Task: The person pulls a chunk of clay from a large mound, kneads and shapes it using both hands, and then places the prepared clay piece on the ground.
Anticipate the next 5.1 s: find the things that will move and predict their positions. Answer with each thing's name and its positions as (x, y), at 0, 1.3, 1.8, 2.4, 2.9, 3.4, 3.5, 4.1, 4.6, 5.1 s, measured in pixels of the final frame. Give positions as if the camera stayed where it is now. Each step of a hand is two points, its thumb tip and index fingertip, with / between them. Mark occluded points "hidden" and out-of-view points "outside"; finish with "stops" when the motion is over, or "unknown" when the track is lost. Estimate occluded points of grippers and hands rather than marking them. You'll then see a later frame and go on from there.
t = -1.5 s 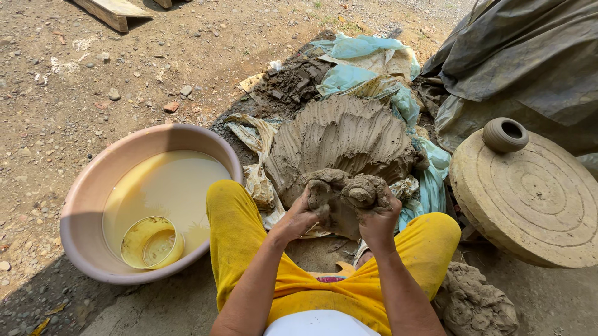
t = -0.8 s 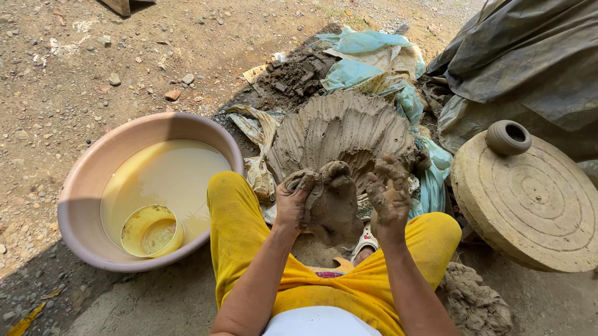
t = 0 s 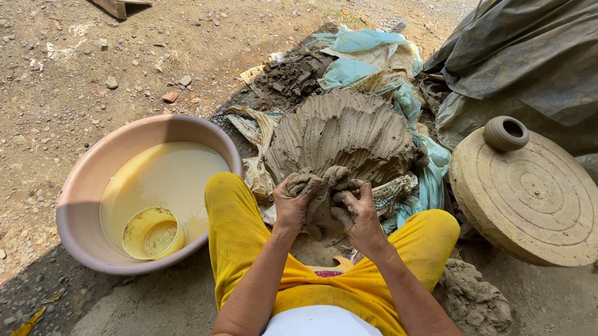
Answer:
lump of wet clay: (326, 201) (332, 196) (339, 202) (352, 195) (346, 189) (356, 189) (366, 184) (371, 194) outside outside
left hand: (315, 184)/(312, 176) (309, 200)/(303, 176) (338, 211)/(336, 191) (277, 189)/(321, 179) (349, 203)/(336, 167) (329, 181)/(328, 161) (327, 180)/(323, 158) (357, 213)/(356, 187) (282, 176)/(282, 163) (339, 157)/(343, 145)
right hand: (336, 217)/(339, 194) (345, 206)/(348, 176) (348, 210)/(356, 181) (379, 208)/(392, 170) (348, 197)/(356, 174) (367, 179)/(373, 167) (375, 176)/(385, 163) (394, 195)/(399, 185) outside outside

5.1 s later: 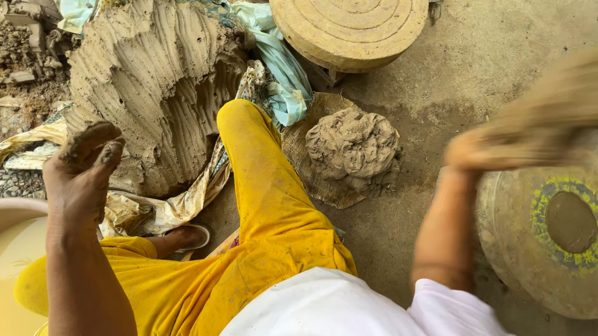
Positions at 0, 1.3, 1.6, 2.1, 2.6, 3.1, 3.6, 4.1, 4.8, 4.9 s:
lump of wet clay: (556, 107) (376, 141) stops
lump of wet clay: hidden hidden hidden hidden (208, 82) (139, 156) (107, 150) (87, 159) (121, 158) (119, 158)
left hand: (117, 149)/(107, 130) (65, 165)/(48, 160) (80, 168)/(67, 161) (84, 173)/(68, 165) (104, 169)/(85, 159) (105, 163)/(115, 166) (76, 156)/(93, 145) (33, 172)/(87, 148) (83, 166)/(105, 148) (76, 161)/(110, 142)
right hand: (404, 148)/(411, 134) (248, 93)/(236, 67) (195, 76)/(187, 58) (193, 70)/(199, 51) (197, 96)/(206, 79) (153, 179)/(157, 164) (165, 53)/(173, 28) (180, 76)/(183, 56) (173, 101)/(176, 96) (201, 57)/(204, 55)

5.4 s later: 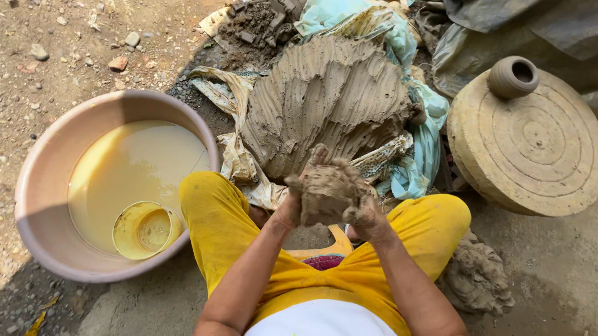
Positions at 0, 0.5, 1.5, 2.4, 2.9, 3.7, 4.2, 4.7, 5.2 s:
lump of wet clay: (328, 191) (330, 214) (333, 221) (336, 213) (328, 225) (295, 186) (283, 194) (287, 196) (290, 199)
left hand: (288, 181)/(323, 157) (321, 209)/(318, 194) (325, 249)/(302, 187) (309, 232)/(274, 176) (326, 222)/(322, 204) (295, 165)/(305, 164) (285, 179)/(300, 174) (285, 179)/(300, 178) (276, 185)/(297, 181)
right hand: (357, 216)/(354, 185) (332, 217)/(339, 196) (346, 215)/(353, 196) (354, 210)/(359, 199) (348, 226)/(349, 200) (309, 199)/(309, 185) (296, 201)/(296, 186) (298, 204)/(302, 183) (303, 212)/(298, 189)

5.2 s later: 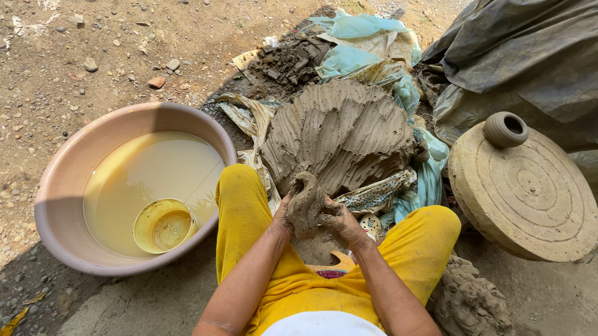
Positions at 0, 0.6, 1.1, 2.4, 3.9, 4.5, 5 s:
lump of wet clay: (306, 205) (301, 200) (306, 199) (335, 213) (333, 205) (346, 204) (337, 200)
left hand: (293, 192)/(311, 191) (289, 185)/(306, 180) (294, 182)/(309, 182) (337, 204)/(330, 197) (309, 182)/(308, 181) (339, 231)/(338, 179) (317, 184)/(319, 175)
right hand: (320, 215)/(314, 196) (426, 199)/(432, 179) (453, 106)/(479, 75) (337, 225)/(340, 201) (409, 213)/(390, 169) (360, 221)/(363, 189) (399, 217)/(399, 156)

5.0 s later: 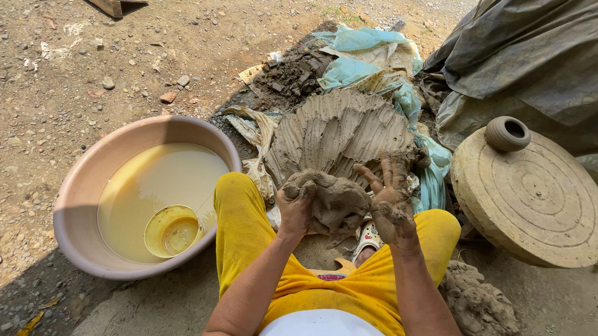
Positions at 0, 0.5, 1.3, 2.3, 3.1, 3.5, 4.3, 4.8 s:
lump of wet clay: (333, 201) (345, 197) (336, 194) (344, 201) (343, 198) (357, 189) (355, 196) (353, 204)
left hand: (312, 186)/(314, 178) (311, 189)/(320, 177) (321, 183)/(319, 174) (336, 212)/(341, 177) (313, 178)/(325, 179) (335, 205)/(307, 167) (348, 216)/(331, 176) (317, 224)/(316, 170)
right hand: (388, 212)/(388, 154) (361, 209)/(375, 189) (379, 224)/(360, 170) (350, 210)/(365, 184) (339, 208)/(362, 182) (370, 196)/(401, 183) (361, 201)/(370, 186) (360, 202)/(367, 182)

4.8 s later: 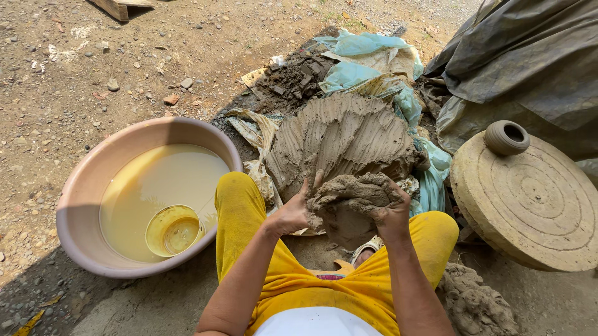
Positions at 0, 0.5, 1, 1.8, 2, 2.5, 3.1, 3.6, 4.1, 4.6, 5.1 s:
lump of wet clay: (351, 204) (338, 201) (342, 200) (342, 210) (340, 198) (336, 195) (362, 189) (346, 196) (346, 192) (354, 191) (339, 202)
left hand: (316, 224)/(315, 171) (330, 186)/(329, 176) (314, 193)/(328, 177) (328, 209)/(328, 170) (337, 208)/(338, 179) (319, 178)/(318, 167) (335, 176)/(304, 144) (330, 180)/(332, 174) (334, 182)/(333, 173) (346, 232)/(318, 179) (330, 201)/(333, 179)
right hand: (359, 202)/(365, 182) (354, 202)/(354, 155) (356, 204)/(369, 183) (356, 213)/(361, 191) (349, 206)/(354, 180) (332, 212)/(355, 178) (379, 199)/(395, 186) (370, 195)/(377, 180) (368, 195)/(374, 180) (387, 183)/(383, 170) (397, 207)/(412, 178)

